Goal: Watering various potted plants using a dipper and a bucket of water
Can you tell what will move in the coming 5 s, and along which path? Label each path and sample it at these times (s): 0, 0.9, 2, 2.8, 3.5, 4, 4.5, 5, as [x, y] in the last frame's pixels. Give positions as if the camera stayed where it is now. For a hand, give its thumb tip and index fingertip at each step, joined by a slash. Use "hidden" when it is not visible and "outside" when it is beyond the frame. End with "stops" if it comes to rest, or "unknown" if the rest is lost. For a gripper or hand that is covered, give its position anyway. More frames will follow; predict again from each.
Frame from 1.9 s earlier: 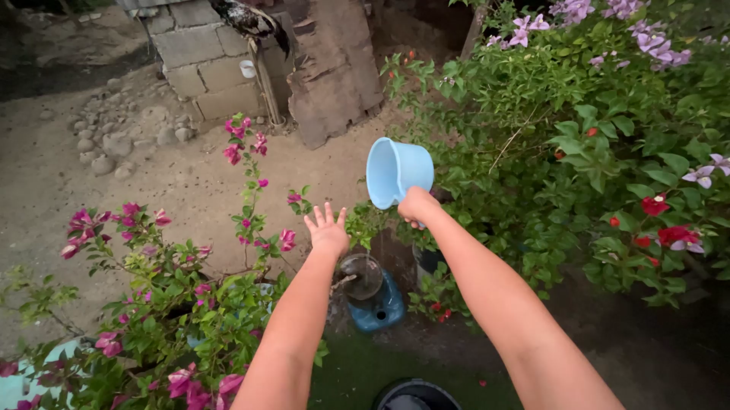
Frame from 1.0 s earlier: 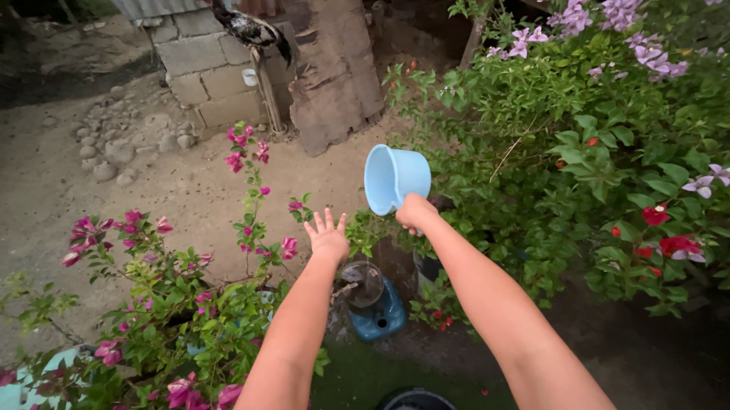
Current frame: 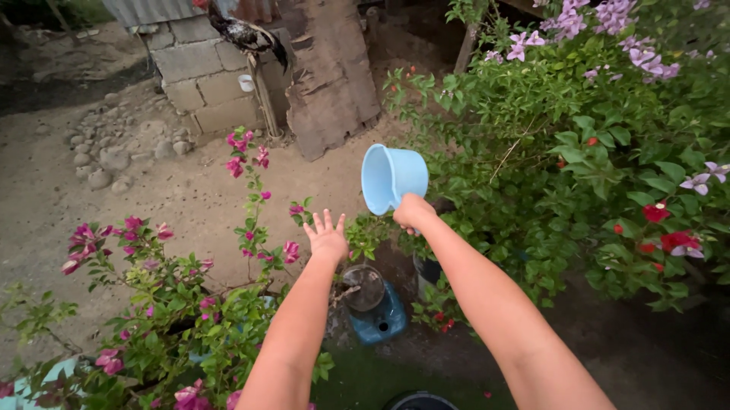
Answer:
right hand: [400, 217]/[404, 228] [402, 216]/[404, 226] [405, 222]/[408, 229] [409, 220]/[410, 226] [407, 224]/[410, 215] stops

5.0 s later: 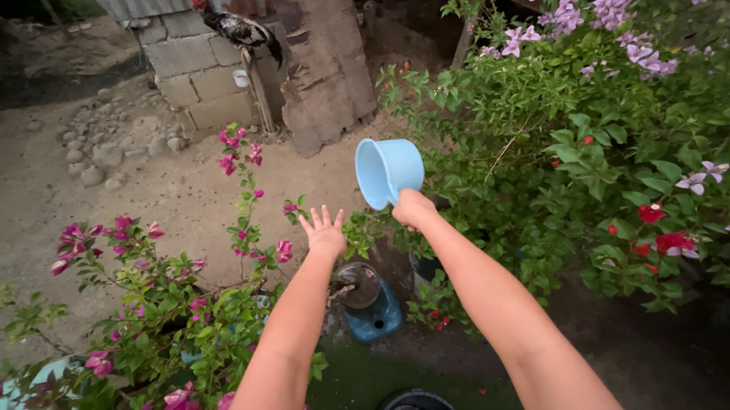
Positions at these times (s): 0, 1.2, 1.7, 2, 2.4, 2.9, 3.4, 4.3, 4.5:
light blue plastic dipper: [389, 172] [374, 172] [373, 171] [371, 169] [369, 166] [355, 171] [404, 210] [465, 383] [453, 387]
left hand: [345, 239]/[340, 212] [342, 240]/[334, 214] [343, 241]/[334, 215] [342, 240]/[335, 213] [341, 240]/[334, 213] [341, 236]/[332, 211] [343, 256]/[330, 223] outside/[385, 379] outside/[381, 381]
right hand: [403, 217]/[404, 208] [388, 214]/[390, 211] [390, 215]/[390, 211] [389, 215]/[389, 211] [392, 217]/[391, 213] [392, 220]/[390, 217] [398, 252]/[399, 259] outside outside

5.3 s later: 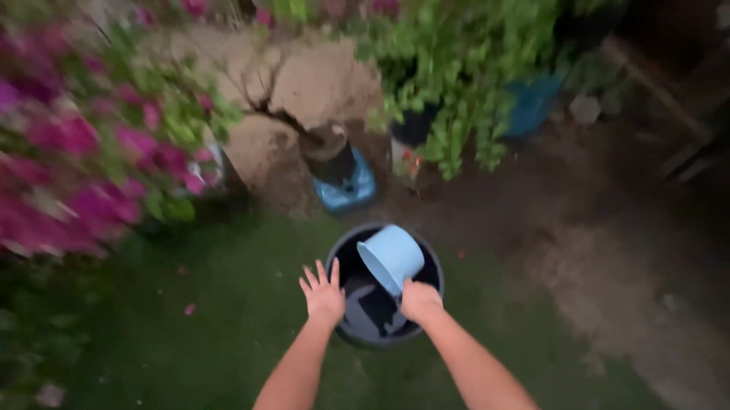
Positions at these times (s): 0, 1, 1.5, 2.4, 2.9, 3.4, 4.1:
light blue plastic dipper: [391, 257] [401, 257] [382, 268] [387, 249] [429, 204] [453, 69] outside
black plastic bucket: [379, 290] [410, 294] [399, 279] [375, 274] stops
left hand: [344, 291]/[335, 260] [388, 261]/[387, 248] [371, 260]/[368, 249] [356, 270]/[330, 253] [371, 226]/[351, 193] [394, 110]/[372, 65] outside
right hand: [406, 299]/[410, 291] [430, 285]/[431, 280] [377, 290]/[376, 296] [390, 280]/[400, 282] [427, 244]/[439, 249] [466, 109]/[477, 111] outside

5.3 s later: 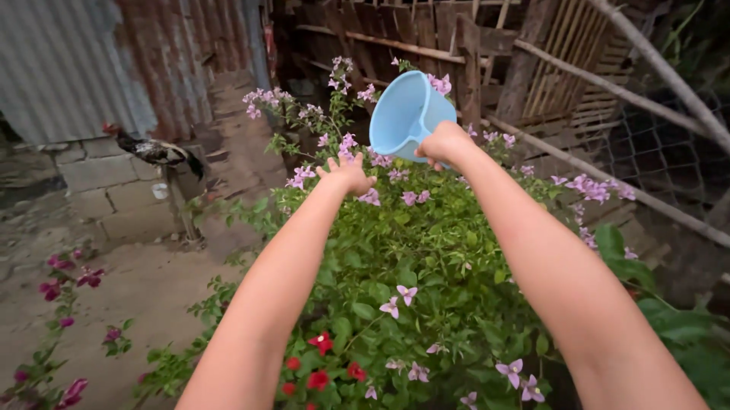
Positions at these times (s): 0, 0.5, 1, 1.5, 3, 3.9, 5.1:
light blue plastic dipper: [412, 115] [426, 116] [423, 124] [413, 128] [472, 120] [492, 119] [469, 128]
left hand: [376, 177]/[359, 155] [377, 185]/[357, 161] [370, 189]/[352, 169] [366, 190]/[350, 172] [405, 187]/[383, 169] [421, 184]/[407, 166] [389, 193]/[375, 173]
right hand: [419, 153]/[428, 161] [432, 152]/[440, 163] [429, 157]/[438, 169] [416, 163]/[426, 174] [474, 155]/[486, 166] [497, 153]/[507, 168] [480, 165]/[493, 176]

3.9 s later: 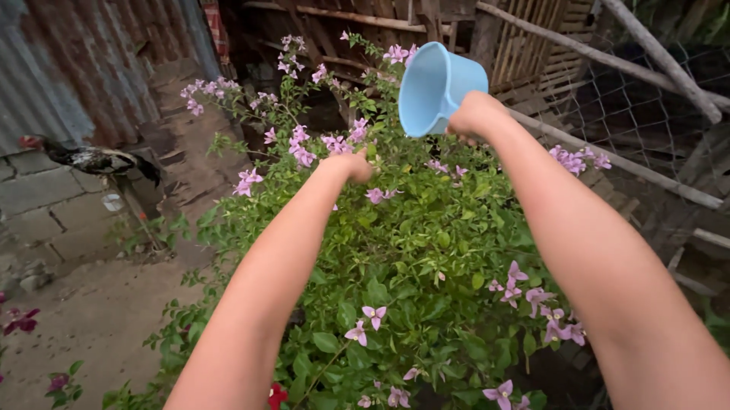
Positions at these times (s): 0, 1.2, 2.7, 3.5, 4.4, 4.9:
light blue plastic dipper: [440, 89] [414, 101] [367, 120] [338, 124] [362, 103] [365, 103]
left hand: [375, 166]/[361, 149] [343, 179]/[329, 160] [327, 194]/[311, 171] [310, 195]/[293, 176] [331, 188]/[314, 167] [320, 187]/[305, 169]
right hand: [450, 125]/[461, 141] [431, 141]/[445, 152] [386, 155]/[400, 160] [354, 161]/[372, 171] [392, 147]/[398, 140] [401, 155]/[405, 150]

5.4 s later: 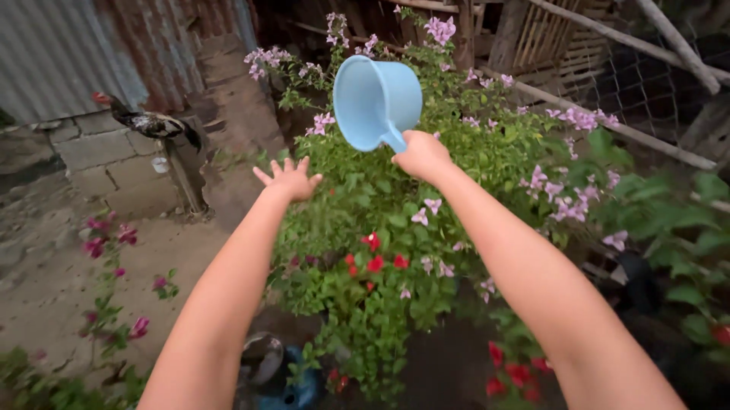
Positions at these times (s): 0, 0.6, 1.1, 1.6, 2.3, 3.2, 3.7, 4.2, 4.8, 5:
light blue plastic dipper: [378, 102] [320, 236] outside outside outside outside [320, 390] [363, 395] outside outside
left hand: [319, 174]/[305, 159] [296, 314]/[280, 291] outside outside outside outside outside/[204, 407] [207, 396]/[205, 389] [211, 373]/[208, 365] [214, 362]/[211, 353]
right hand: [397, 158]/[401, 149] [347, 299]/[352, 288] outside outside outside outside outside outside outside outside

